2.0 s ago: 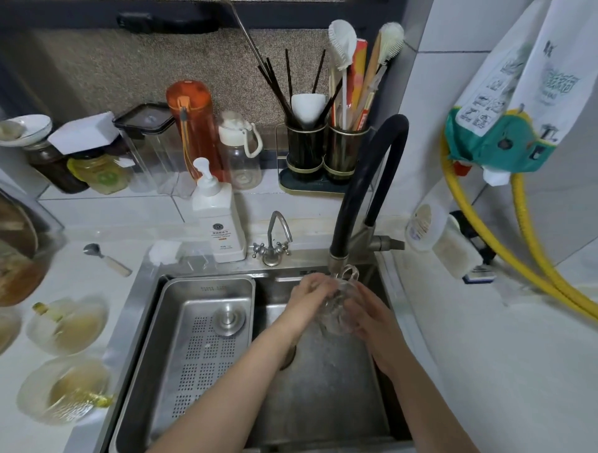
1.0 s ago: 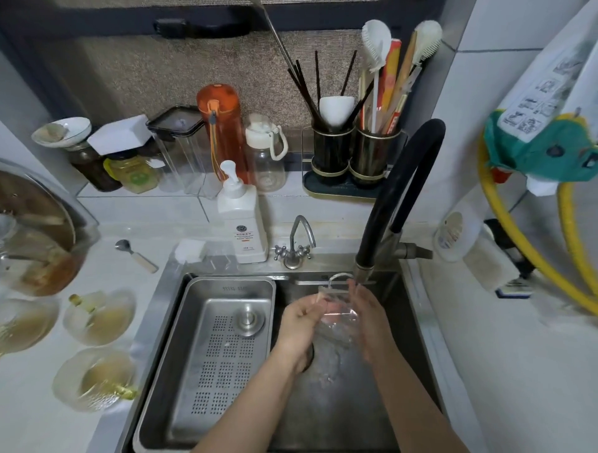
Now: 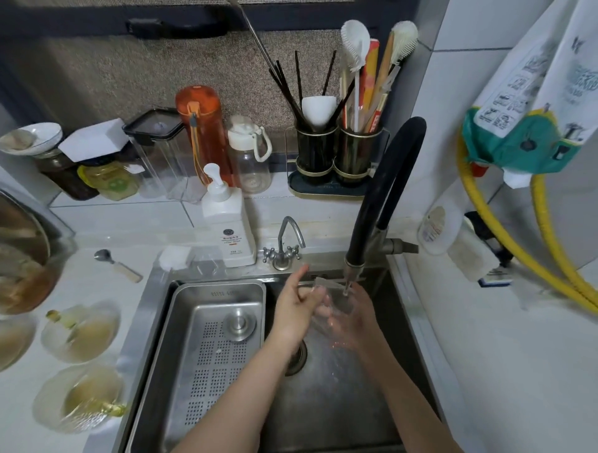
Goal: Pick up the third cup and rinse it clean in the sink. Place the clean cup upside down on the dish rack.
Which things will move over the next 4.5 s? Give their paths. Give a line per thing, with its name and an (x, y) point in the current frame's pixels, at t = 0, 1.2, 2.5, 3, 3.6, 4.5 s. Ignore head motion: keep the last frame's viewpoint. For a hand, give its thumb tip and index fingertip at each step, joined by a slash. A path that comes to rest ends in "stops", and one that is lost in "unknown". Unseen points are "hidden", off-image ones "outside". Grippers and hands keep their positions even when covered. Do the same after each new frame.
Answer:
clear faceted glass cup: (332, 304) (348, 301) (365, 281) (350, 299) (331, 360) outside
left hand: (324, 289)/(311, 264) (327, 271)/(337, 281) (338, 292)/(337, 295) (326, 317)/(325, 323) (327, 370)/(307, 341) outside
right hand: (335, 314)/(345, 288) (340, 316)/(346, 292) (394, 265)/(394, 256) (381, 287)/(378, 286) (337, 383)/(350, 342) outside/(68, 432)

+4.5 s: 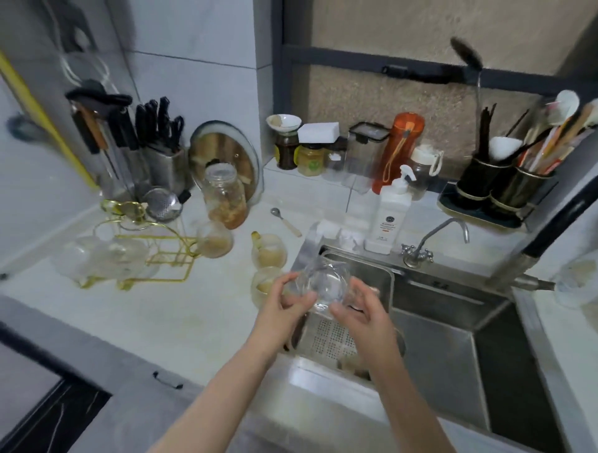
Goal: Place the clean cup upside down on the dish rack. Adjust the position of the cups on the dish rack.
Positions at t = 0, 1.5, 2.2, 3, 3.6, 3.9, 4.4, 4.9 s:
clear faceted glass cup: (325, 283) (172, 274) hidden hidden hidden hidden hidden hidden
gold wire cup rack: (145, 250) (145, 250) (154, 255) (134, 275) (131, 267) stops
round glass cup with yellow handle: (77, 259) (77, 259) (77, 260) (75, 230) (131, 205) hidden hidden hidden
left hand: (317, 294)/(305, 275) (142, 265)/(136, 265) (123, 198)/(120, 204) (95, 215)/(99, 203) (106, 212)/(122, 200) (103, 208)/(118, 202) (79, 218)/(86, 219) (75, 216)/(84, 218)
right hand: (329, 304)/(347, 273) (162, 264)/(171, 253) (134, 215)/(130, 196) (116, 219)/(106, 218) (127, 204)/(122, 193) (118, 207)/(111, 195) (105, 212)/(107, 209) (106, 220)/(106, 217)

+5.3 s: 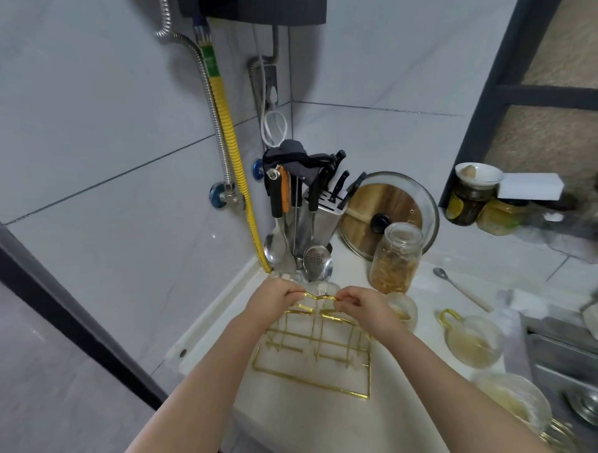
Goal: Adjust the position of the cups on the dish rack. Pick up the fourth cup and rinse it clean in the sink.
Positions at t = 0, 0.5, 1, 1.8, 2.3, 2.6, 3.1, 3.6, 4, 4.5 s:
textured glass mug with amber handle: (401, 312) (401, 312) (401, 312) (407, 320) (422, 370) (429, 405) outside outside outside outside
left hand: (303, 294)/(305, 288) (382, 308)/(383, 279) (422, 348)/(402, 319) (413, 351)/(396, 320) (407, 386)/(397, 361) (408, 415)/(409, 419) outside outside outside outside
right hand: (335, 304)/(333, 298) (388, 335)/(389, 310) (428, 335)/(435, 310) (415, 335)/(409, 300) (429, 383)/(429, 345) (437, 439)/(444, 386) outside outside outside outside

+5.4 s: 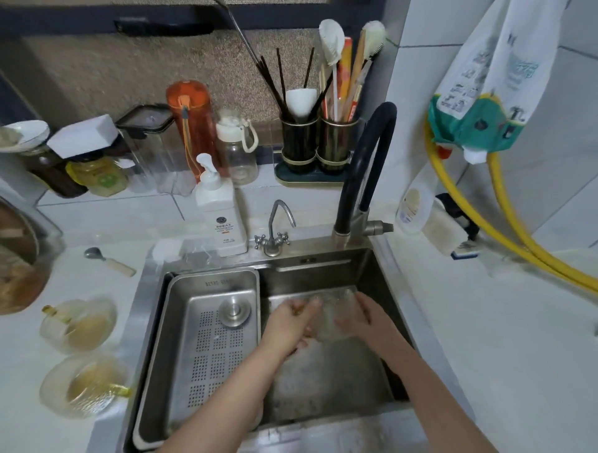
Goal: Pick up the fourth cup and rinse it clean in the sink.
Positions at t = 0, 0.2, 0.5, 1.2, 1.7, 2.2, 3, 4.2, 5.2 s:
textured glass mug with amber handle: (334, 315) (342, 303) (340, 277) (343, 268) (336, 271) (342, 286) (328, 283) (324, 280) (329, 275)
left hand: (318, 299)/(313, 309) (317, 299)/(311, 305) (319, 286)/(311, 292) (323, 282)/(316, 287) (323, 278)/(313, 286) (317, 291)/(311, 296) (306, 283)/(301, 287) (322, 268)/(288, 259) (326, 261)/(313, 270)
right hand: (328, 315)/(342, 294) (339, 321)/(347, 281) (373, 250)/(377, 242) (395, 228)/(388, 230) (377, 243)/(377, 242) (336, 314)/(342, 270) (322, 297)/(329, 263) (321, 273)/(329, 252) (329, 253)/(326, 252)

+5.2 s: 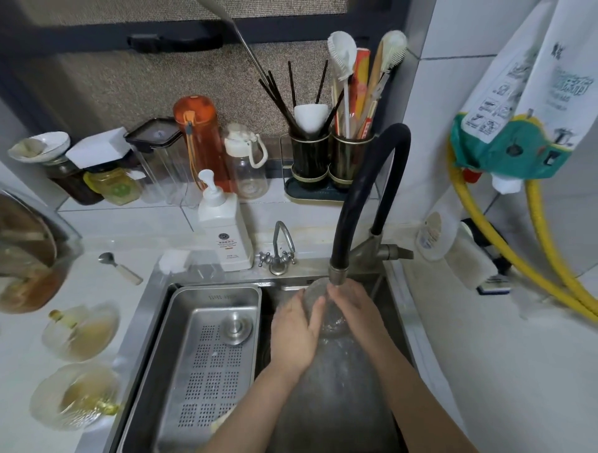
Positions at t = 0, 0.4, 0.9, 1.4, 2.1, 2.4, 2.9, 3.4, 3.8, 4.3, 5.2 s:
textured glass mug with amber handle: (326, 308) (325, 320) (311, 318) (314, 309) (319, 317) (312, 315) (319, 302) (321, 293) (320, 302) stops
left hand: (323, 294)/(311, 299) (311, 292)/(313, 302) (300, 284)/(324, 305) (311, 274)/(322, 287) (302, 280)/(310, 281) (309, 278)/(315, 287) (318, 283)/(323, 284) (307, 272)/(311, 278) (306, 278)/(316, 288) (307, 280)/(319, 292) (317, 296)/(307, 276)
right hand: (328, 285)/(326, 282) (321, 296)/(326, 287) (315, 294)/(325, 280) (324, 292)/(314, 288) (330, 292)/(312, 294) (320, 297)/(305, 302) (312, 305)/(298, 286) (308, 302)/(307, 317) (306, 307)/(312, 312) (301, 314)/(298, 315) (322, 293)/(315, 302)

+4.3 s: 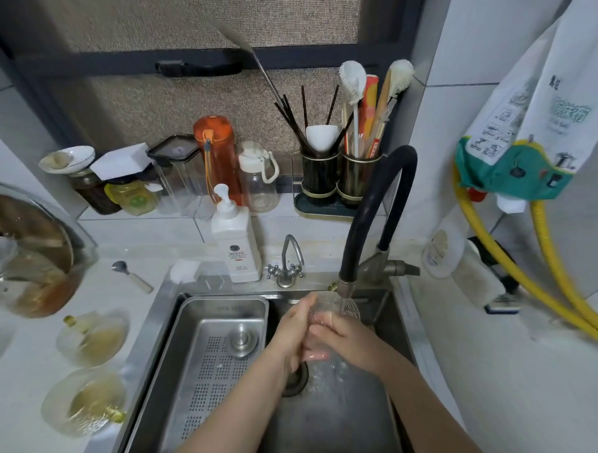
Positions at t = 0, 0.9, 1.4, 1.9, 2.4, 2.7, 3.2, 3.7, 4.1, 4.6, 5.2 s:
textured glass mug with amber handle: (332, 319) (330, 316) (331, 327) (328, 324) (330, 332) (336, 335) (336, 348) (322, 332) (338, 322) (352, 327) (361, 332)
left hand: (315, 293)/(326, 305) (325, 308)/(315, 289) (313, 305)/(315, 295) (317, 299)/(334, 312) (319, 318)/(321, 301) (320, 310)/(323, 296) (331, 341)/(320, 321) (326, 333)/(310, 308) (344, 308)/(326, 302) (345, 293)/(331, 290) (347, 298)/(336, 299)
right hand: (309, 326)/(306, 327) (329, 306)/(322, 314) (319, 334)/(308, 334) (339, 334)/(337, 305) (316, 359)/(336, 307) (321, 361)/(341, 311) (332, 361)/(350, 323) (322, 327)/(325, 308) (336, 317)/(343, 299) (347, 323)/(357, 304) (387, 289)/(400, 268)

